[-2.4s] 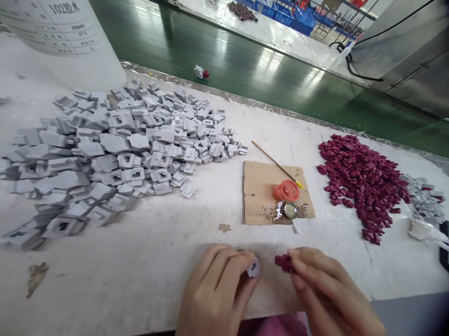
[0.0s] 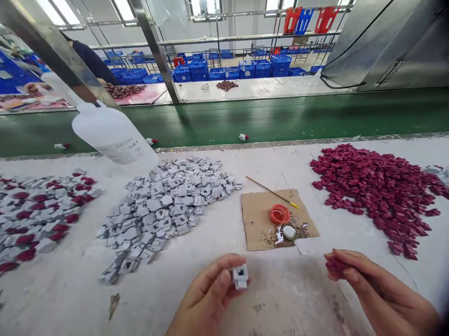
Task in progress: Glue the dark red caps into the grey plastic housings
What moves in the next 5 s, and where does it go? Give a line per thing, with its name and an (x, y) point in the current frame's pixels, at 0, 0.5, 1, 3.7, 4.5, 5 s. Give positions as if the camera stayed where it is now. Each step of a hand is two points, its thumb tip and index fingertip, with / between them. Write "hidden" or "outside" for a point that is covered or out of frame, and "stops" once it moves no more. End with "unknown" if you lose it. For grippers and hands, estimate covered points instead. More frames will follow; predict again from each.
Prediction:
grey plastic housing: (240, 276) (256, 289) (274, 305) (232, 137) stops
dark red cap: (335, 268) (308, 232) (306, 233) (237, 137) stops
grey plastic housing: hidden hidden hidden hidden (254, 311) (261, 302)
right hand: (345, 272)/(340, 254) (308, 236)/(296, 228) (304, 238)/(285, 228) unknown

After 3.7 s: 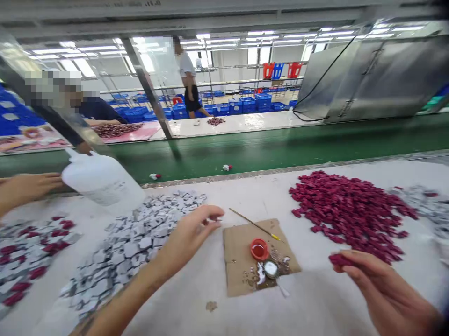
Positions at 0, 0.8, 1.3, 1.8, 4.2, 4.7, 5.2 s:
grey plastic housing: hidden outside outside outside (213, 173) stops
dark red cap: hidden (286, 269) (288, 269) (292, 331) (217, 172) stops
grey plastic housing: hidden hidden hidden hidden (178, 236) (205, 292) outside
dark red cap: hidden hidden hidden hidden (314, 278) (269, 270) (269, 269)
left hand: (218, 224)/(226, 218) outside unknown

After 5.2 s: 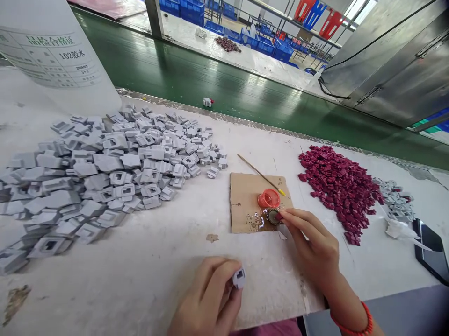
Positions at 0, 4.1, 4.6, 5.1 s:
grey plastic housing: (239, 278) (215, 91) stops
dark red cap: (279, 217) (143, 44) stops
dark red cap: hidden (318, 259) (285, 214) (275, 215)
right hand: (290, 222)/(280, 213) (313, 260)/(309, 244) (294, 223)/(289, 214) (287, 221)/(277, 213)

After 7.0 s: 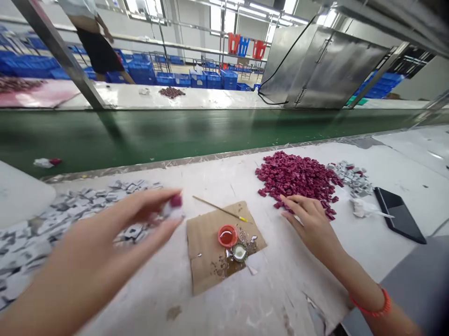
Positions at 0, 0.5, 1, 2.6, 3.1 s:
grey plastic housing: (173, 211) (174, 179) (176, 148) stops
dark red cap: (176, 200) (188, 143) (182, 149) stops
grey plastic housing: hidden hidden (165, 233) outside outside
dark red cap: (279, 204) (286, 227) (300, 271) (242, 254) outside
left hand: (190, 192)/(190, 181) (202, 159)/(199, 153) (164, 239)/(177, 226) outside outside

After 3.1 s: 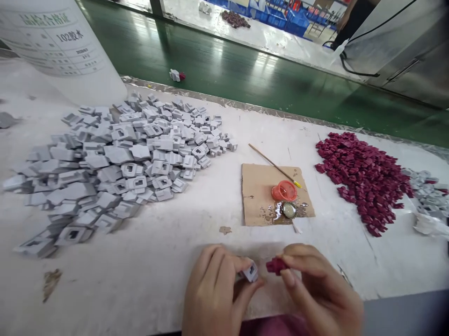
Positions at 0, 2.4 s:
grey plastic housing: (250, 271) (306, 61)
dark red cap: (276, 266) (310, 64)
left hand: (256, 275)/(247, 274) (300, 120)/(289, 119)
right hand: (287, 267)/(286, 264) (373, 218)/(370, 194)

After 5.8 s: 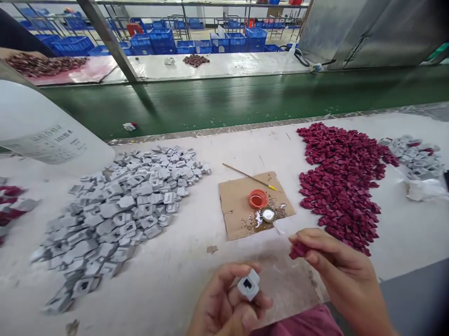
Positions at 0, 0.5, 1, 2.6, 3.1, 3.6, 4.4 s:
grey plastic housing: hidden hidden (233, 279) (216, 265) (218, 149) (219, 110) (219, 110)
dark red cap: (298, 249) (266, 214) (262, 215) (220, 261) (227, 109) (223, 110) (223, 110)
dark red cap: hidden hidden hidden hidden hidden (320, 218) (308, 253)
right hand: (304, 253)/(299, 242) (283, 217)/(271, 213) (282, 218)/(269, 215) (315, 234)/(315, 213) unknown

